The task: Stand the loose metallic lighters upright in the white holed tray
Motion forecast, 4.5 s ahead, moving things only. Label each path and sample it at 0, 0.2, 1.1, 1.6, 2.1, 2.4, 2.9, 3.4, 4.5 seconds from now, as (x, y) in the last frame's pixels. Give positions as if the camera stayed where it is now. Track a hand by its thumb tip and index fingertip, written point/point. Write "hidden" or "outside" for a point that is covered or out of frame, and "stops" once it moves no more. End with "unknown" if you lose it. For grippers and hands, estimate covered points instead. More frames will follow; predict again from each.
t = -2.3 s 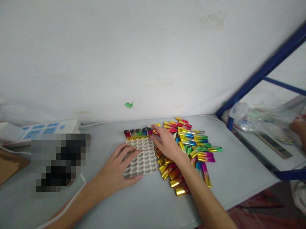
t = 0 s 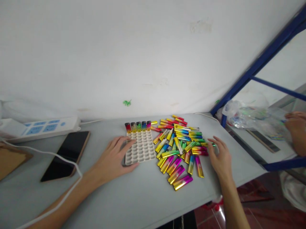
red and gold metallic lighter: (156, 129) (156, 129) (157, 124) (161, 121) (160, 123) (150, 130) (143, 138) (149, 138) (133, 135)
left hand: (135, 159)/(136, 141) (136, 160)/(136, 142) (138, 163)/(137, 143) (138, 163)/(136, 143) (137, 162)/(136, 143) (138, 163)/(139, 142) (140, 166)/(140, 142) (139, 165)/(139, 144) (142, 165)/(141, 146)
right hand: (208, 143)/(206, 140) (193, 133)/(190, 131) (156, 125)/(156, 123) (161, 123)/(160, 121) (158, 122)/(157, 124) (148, 126)/(148, 132) (143, 122)/(144, 146) (146, 128)/(149, 144) (130, 132)/(130, 130)

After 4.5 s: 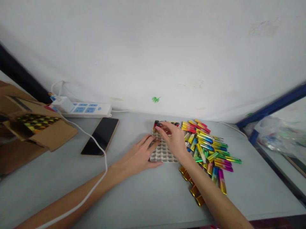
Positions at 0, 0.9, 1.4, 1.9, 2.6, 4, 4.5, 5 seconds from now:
red and gold metallic lighter: (188, 128) (188, 128) (190, 128) (190, 127) (185, 129) hidden (165, 135) (158, 131)
right hand: (157, 127)/(156, 125) (156, 129)/(154, 122) (190, 130)/(189, 127) (188, 129)/(190, 129) (186, 119)/(178, 123) unknown

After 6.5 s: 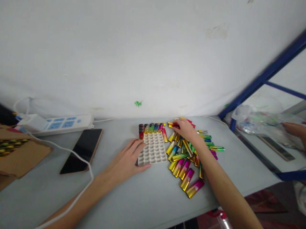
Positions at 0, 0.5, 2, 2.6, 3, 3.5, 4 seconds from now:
red and gold metallic lighter: (174, 125) (173, 125) (160, 141) (158, 138) (151, 138) (139, 140) (138, 138)
left hand: (148, 163)/(147, 146) (148, 163)/(147, 145) (149, 164)/(149, 144) (149, 163)/(148, 145) (142, 147)/(141, 137) (138, 140)/(137, 137) (139, 140)/(139, 136)
right hand: (173, 127)/(173, 125) (174, 129)/(171, 126) (146, 136)/(160, 149) (148, 134)/(156, 143) (147, 142)/(144, 139) (146, 149)/(150, 141) (150, 153)/(150, 142)

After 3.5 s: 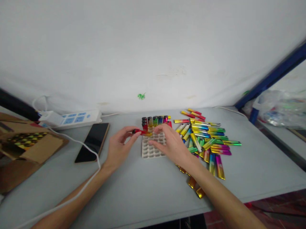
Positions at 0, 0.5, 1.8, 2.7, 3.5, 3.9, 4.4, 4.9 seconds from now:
red and gold metallic lighter: (181, 121) (181, 121) (181, 121) (182, 120) (174, 116) (181, 123) (176, 131) (172, 134)
left hand: (140, 133)/(140, 130) (142, 133)/(143, 129) (147, 134)/(140, 129) (149, 145)/(149, 141) (150, 152)/(154, 143) (151, 153)/(157, 144) stops
right hand: (150, 142)/(154, 134) (155, 146)/(155, 135) (157, 143)/(154, 135) (183, 118)/(179, 117) (177, 114)/(176, 114) (184, 108)/(179, 117) (174, 116)/(167, 131) (161, 127)/(172, 142)

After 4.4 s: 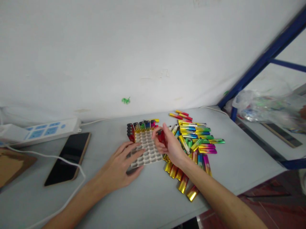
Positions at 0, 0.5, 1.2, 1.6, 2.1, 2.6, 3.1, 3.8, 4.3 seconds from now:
red and gold metallic lighter: (162, 137) (159, 140) (148, 144) (141, 146) (125, 145) (127, 146) (131, 145) stops
left hand: (140, 163)/(146, 152) (141, 163)/(146, 152) (141, 163)/(145, 152) (129, 150)/(128, 146) (125, 145)/(124, 142) (128, 147)/(130, 142) (132, 148)/(132, 142) (127, 146)/(127, 141) (130, 146)/(130, 141)
right hand: (160, 122)/(154, 138) (148, 134)/(161, 148) unknown

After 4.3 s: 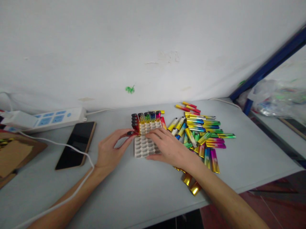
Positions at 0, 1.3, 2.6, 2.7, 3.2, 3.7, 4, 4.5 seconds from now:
red and gold metallic lighter: (193, 109) (193, 109) (197, 107) (201, 110) (160, 121) (155, 133) (160, 133) (157, 134)
left hand: (134, 136)/(134, 131) (136, 137)/(137, 127) (131, 142)/(128, 154) (132, 143)/(129, 154) (133, 145)/(130, 155) (133, 144)/(129, 156) stops
right hand: (146, 159)/(144, 139) (146, 159)/(143, 138) (195, 106)/(198, 106) (198, 102)/(200, 102) (161, 113)/(157, 108) (153, 121)/(153, 135) (148, 126)/(164, 143) (141, 134)/(153, 141)

